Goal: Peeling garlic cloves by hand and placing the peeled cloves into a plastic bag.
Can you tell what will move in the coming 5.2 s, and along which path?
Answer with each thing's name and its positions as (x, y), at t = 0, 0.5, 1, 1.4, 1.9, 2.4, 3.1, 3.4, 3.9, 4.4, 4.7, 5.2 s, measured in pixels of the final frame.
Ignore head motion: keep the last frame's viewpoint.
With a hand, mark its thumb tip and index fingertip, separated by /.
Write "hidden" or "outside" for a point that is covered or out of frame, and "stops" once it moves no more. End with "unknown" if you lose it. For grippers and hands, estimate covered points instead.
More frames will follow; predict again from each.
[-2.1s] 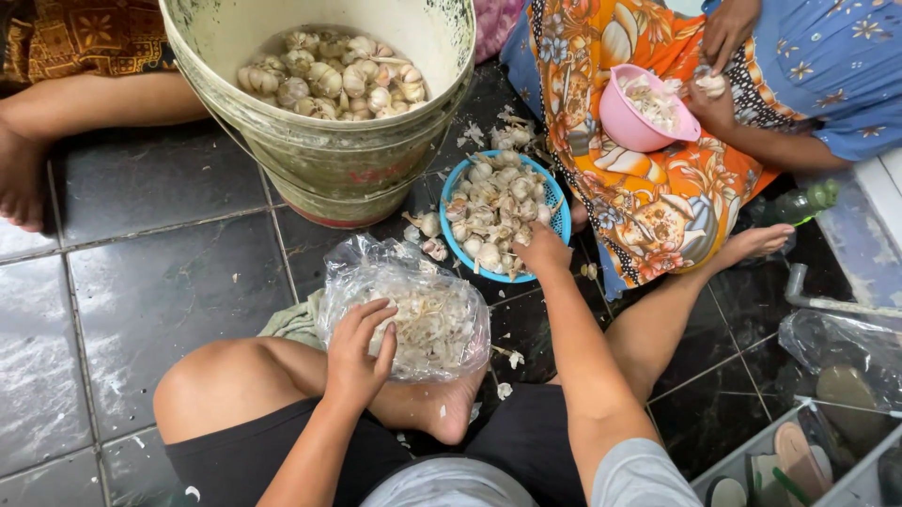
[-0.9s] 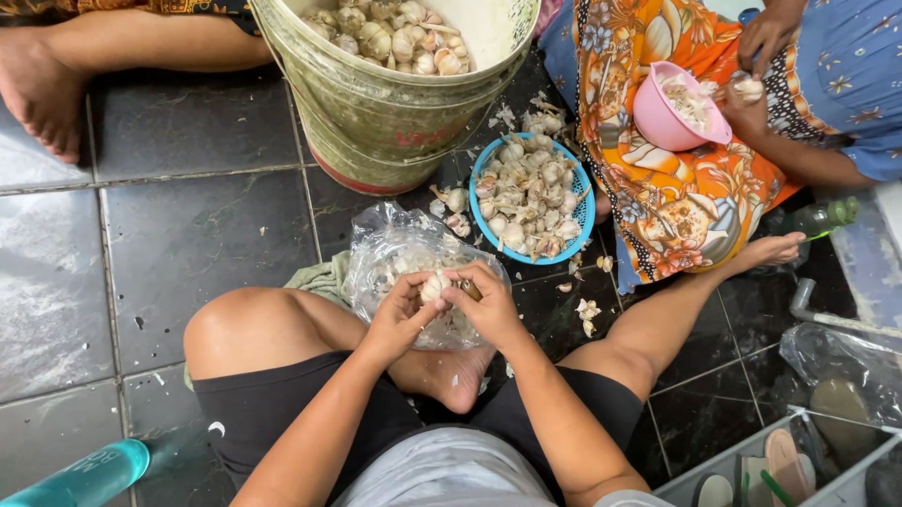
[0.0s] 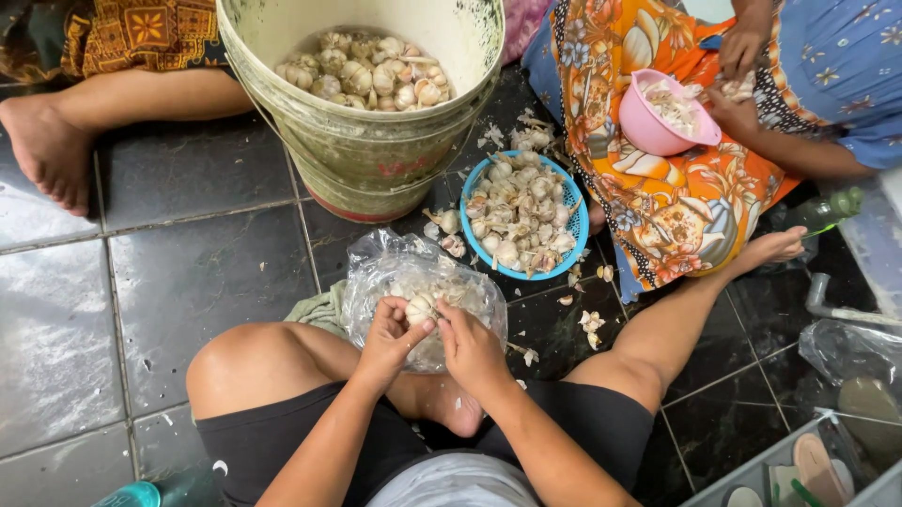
garlic bulb: (420, 310) (425, 305) (422, 304) (424, 306) (422, 305) (423, 308) (431, 311) (426, 316) (431, 320) (429, 322) stops
left hand: (432, 324)/(410, 308) (419, 315)/(414, 295) (425, 309)/(422, 292) (423, 311)/(421, 292) (422, 308)/(420, 289) (420, 313)/(418, 288) (434, 322)/(422, 294) (436, 325)/(429, 298) (440, 338)/(433, 301) (444, 345)/(435, 301) (440, 342)/(432, 300) (431, 354)/(436, 297)
right hand: (441, 324)/(437, 306) (454, 314)/(447, 291) (440, 320)/(435, 294) (444, 316)/(438, 295) (442, 311)/(439, 297) (441, 317)/(434, 297) (455, 318)/(447, 296) (463, 311)/(454, 294) (454, 325)/(442, 309) (446, 326)/(438, 308) (447, 323)/(432, 308) (471, 305)/(459, 294)

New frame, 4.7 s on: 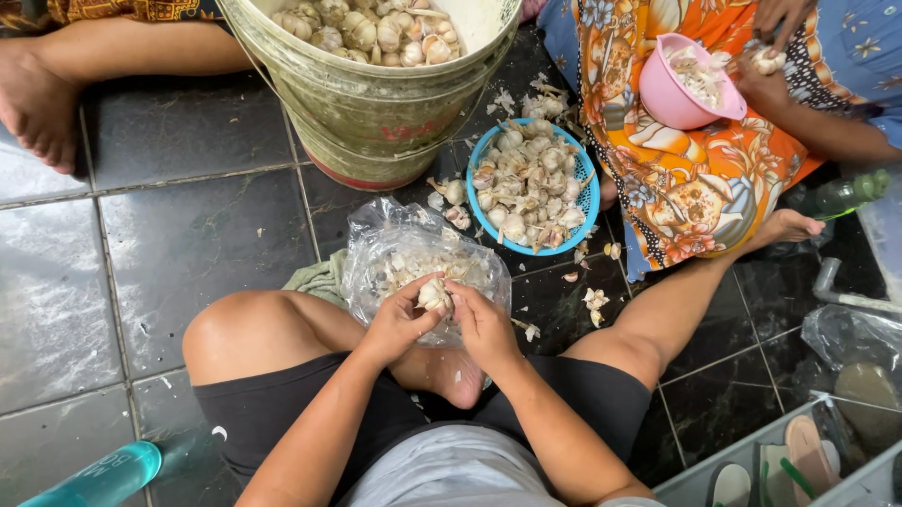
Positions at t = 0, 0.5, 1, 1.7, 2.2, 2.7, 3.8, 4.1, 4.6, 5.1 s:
left hand: (446, 318)/(440, 275) (438, 330)/(445, 272) (422, 319)/(429, 262) (421, 317)/(415, 257) (422, 307)/(426, 260) (419, 291)/(428, 258) (435, 304)/(426, 271) (425, 284)/(418, 276) stops
right hand: (455, 299)/(440, 283) (480, 280)/(468, 269) (448, 303)/(433, 292) (448, 288)/(437, 278) (447, 280)/(438, 273) (454, 284)/(448, 262) (454, 286)/(445, 274) (454, 296)/(449, 270) (453, 303)/(446, 276) (468, 276)/(454, 263)

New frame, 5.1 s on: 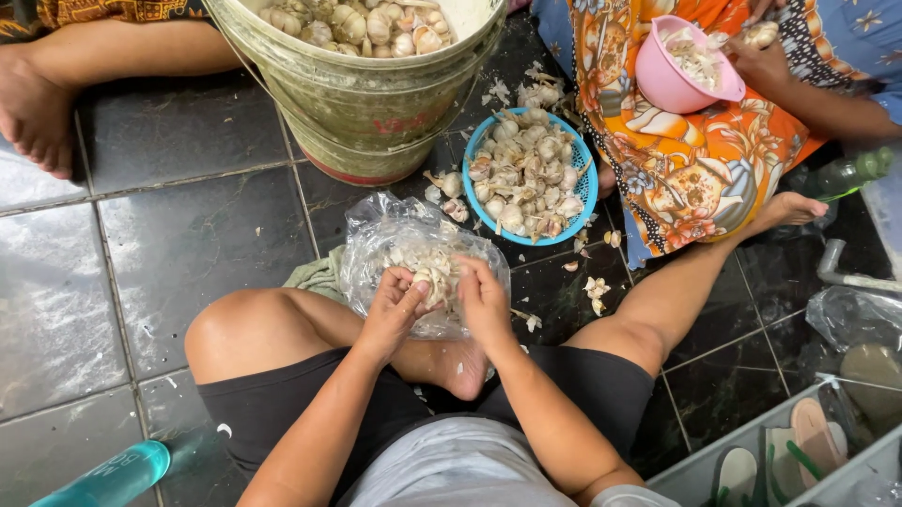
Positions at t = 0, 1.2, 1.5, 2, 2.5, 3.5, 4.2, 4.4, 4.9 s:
left hand: (425, 280)/(414, 275) (412, 284)/(418, 257) (413, 282)/(418, 257) (425, 288)/(418, 261) (406, 271)/(411, 263) (425, 289)/(410, 273) (421, 295)/(409, 259) (423, 300)/(418, 264) (422, 302)/(420, 267)
right hand: (464, 268)/(450, 255) (473, 266)/(461, 252) (447, 291)/(440, 263) (445, 301)/(434, 270) (468, 278)/(460, 270) (459, 282)/(445, 265) (449, 290)/(444, 260) (442, 292)/(435, 277) (447, 289)/(434, 277)

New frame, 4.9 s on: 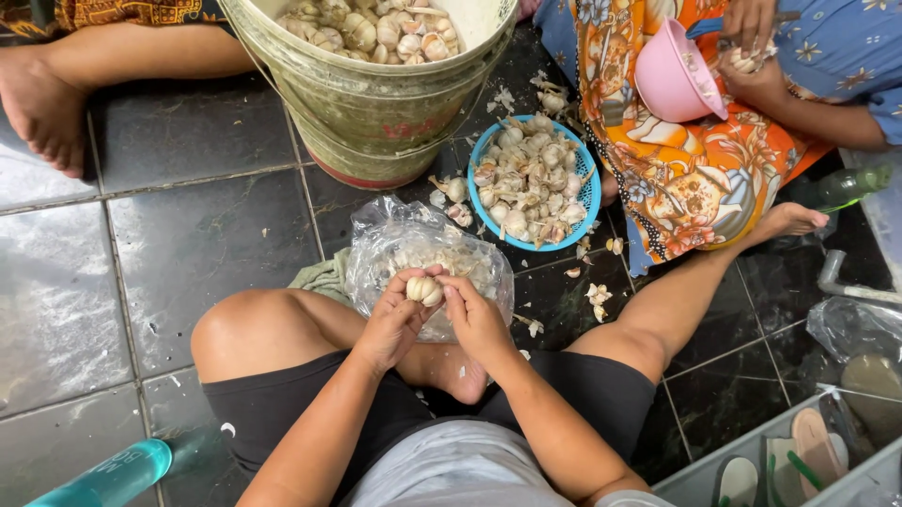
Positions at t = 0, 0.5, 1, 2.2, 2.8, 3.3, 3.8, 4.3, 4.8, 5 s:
garlic bulb: (424, 290) (424, 292) (424, 289) (425, 291) (419, 293) (418, 296) (411, 292) (419, 290) (416, 272) (420, 278)
left hand: (424, 305)/(422, 271) (427, 318)/(424, 261) (413, 283)/(419, 269) (423, 283)/(421, 269) (403, 279)/(417, 273) (411, 275)/(416, 278) (400, 270)/(413, 269) (413, 269)/(428, 292) (426, 266)/(417, 257) (408, 267)/(415, 258)
right hand: (448, 293)/(436, 281) (436, 291)/(435, 291) (453, 282)/(442, 267) (439, 306)/(437, 283) (447, 292)/(448, 266) (432, 292)/(421, 284) (428, 308)/(423, 280) (433, 289)/(427, 275) (439, 265)/(429, 265) (447, 268)/(435, 271)

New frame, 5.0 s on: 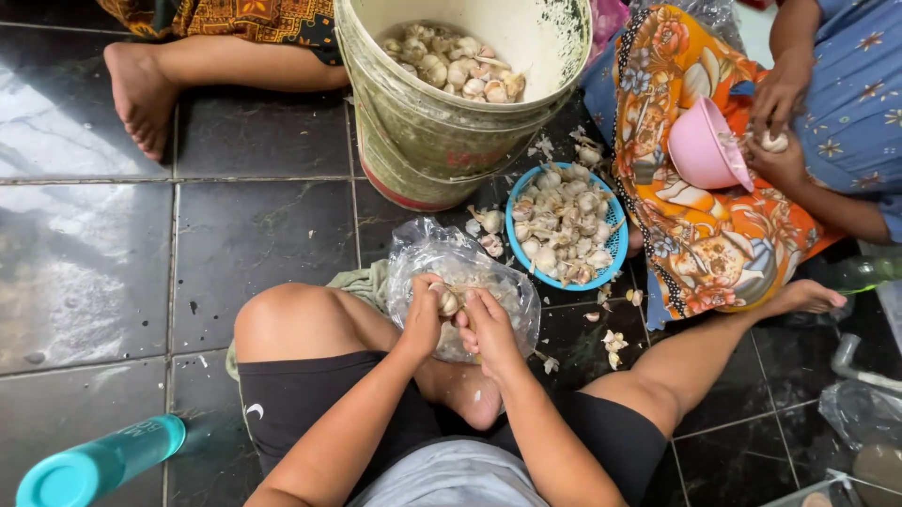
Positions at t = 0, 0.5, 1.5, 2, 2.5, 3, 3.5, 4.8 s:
garlic bulb: (445, 299) (432, 275) hidden hidden hidden hidden hidden hidden
garlic bulb: hidden hidden (612, 270) (492, 310) (464, 314) (462, 320) (460, 306) (466, 307)
left hand: (437, 286)/(443, 280) (443, 278)/(430, 257) (420, 260)/(417, 238) (489, 318)/(496, 289) (445, 285)/(464, 303) (449, 292)/(471, 309) (442, 296)/(464, 288) (450, 303)/(463, 290)
right hand: (472, 293)/(460, 295) (483, 317)/(490, 290) (606, 257)/(603, 261) (534, 280)/(529, 281) (456, 318)/(459, 313) (478, 285)/(489, 289) (489, 314)/(487, 277) (483, 318)/(484, 289)

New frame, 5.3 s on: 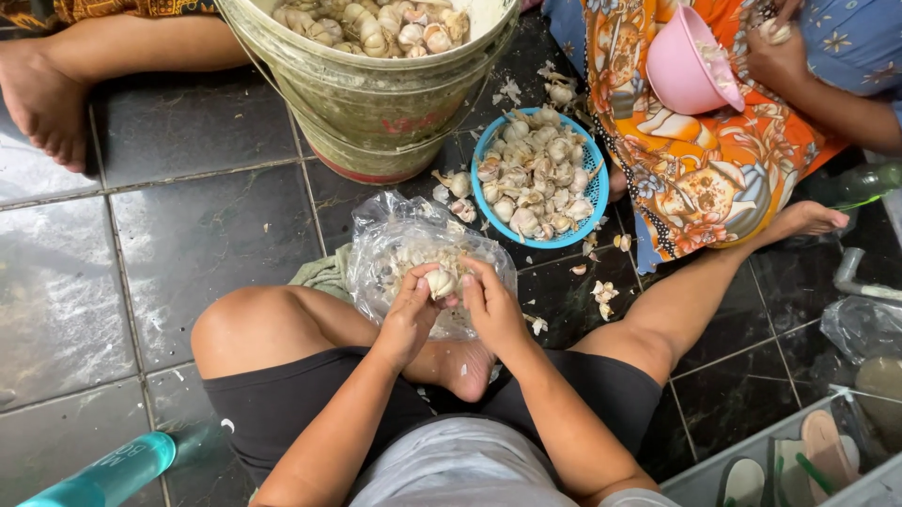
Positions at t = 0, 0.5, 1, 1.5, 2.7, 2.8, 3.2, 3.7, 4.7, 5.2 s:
garlic bulb: (438, 283) (441, 288) (440, 285) (440, 282) (444, 291) (442, 293) (447, 290) stops
left hand: (421, 278)/(438, 263) (425, 284)/(440, 269) (431, 284)/(439, 268) (432, 284)/(435, 270) (453, 302)/(443, 276) (458, 309)/(443, 277) (459, 307)/(444, 273) (463, 307)/(446, 272) (467, 317)/(452, 281) (465, 313)/(444, 283)
right hand: (466, 280)/(459, 258) (460, 288)/(450, 280) (453, 286)/(445, 274) (460, 282)/(455, 260) (454, 297)/(448, 273) (458, 292)/(452, 283) (463, 299)/(455, 276) (470, 288)/(460, 282) (467, 302)/(466, 289) (468, 304)/(464, 283)

